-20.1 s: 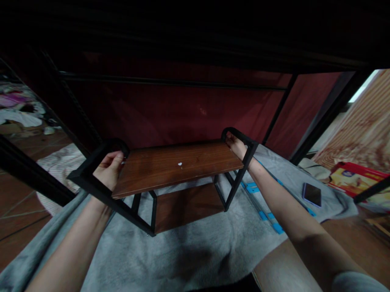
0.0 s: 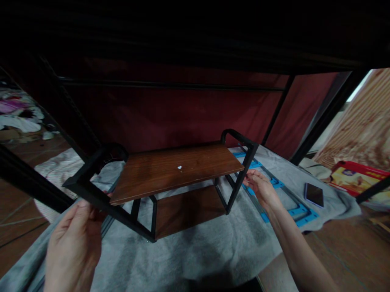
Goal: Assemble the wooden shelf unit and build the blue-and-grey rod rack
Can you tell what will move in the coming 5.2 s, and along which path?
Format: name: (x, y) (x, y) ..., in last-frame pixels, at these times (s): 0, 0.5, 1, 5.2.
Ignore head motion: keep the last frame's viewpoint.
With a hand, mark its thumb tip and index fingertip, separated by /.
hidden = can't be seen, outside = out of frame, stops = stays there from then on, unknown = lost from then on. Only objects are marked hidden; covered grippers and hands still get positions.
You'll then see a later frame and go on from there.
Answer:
wooden shelf unit with black frame: (182, 181) (182, 182) (182, 183) (325, 259)
right hand: (247, 176)/(246, 174) (252, 146)/(247, 149) (244, 138)/(235, 141) (358, 235)/(349, 229)

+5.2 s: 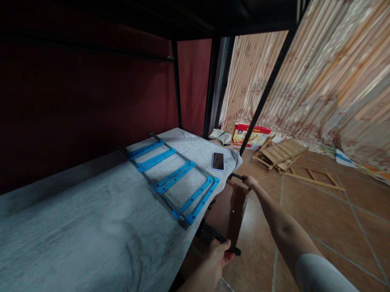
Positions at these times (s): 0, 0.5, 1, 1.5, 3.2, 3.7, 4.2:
wooden shelf unit with black frame: (230, 215) (229, 215) (230, 218) (231, 219) (225, 229) stops
blue-and-grey rack side frame: (172, 176) (172, 176) (172, 176) (172, 176) (174, 176) (175, 175) (159, 178)
left hand: (231, 239)/(228, 241) (228, 234)/(229, 236) (228, 240)/(223, 242) (224, 244)/(216, 242) unknown
right hand: (244, 182)/(240, 180) (246, 181)/(243, 179) (244, 183)/(243, 176) (245, 183)/(247, 175) (175, 208)/(179, 208) (179, 200)/(181, 201) (162, 208)/(168, 213)

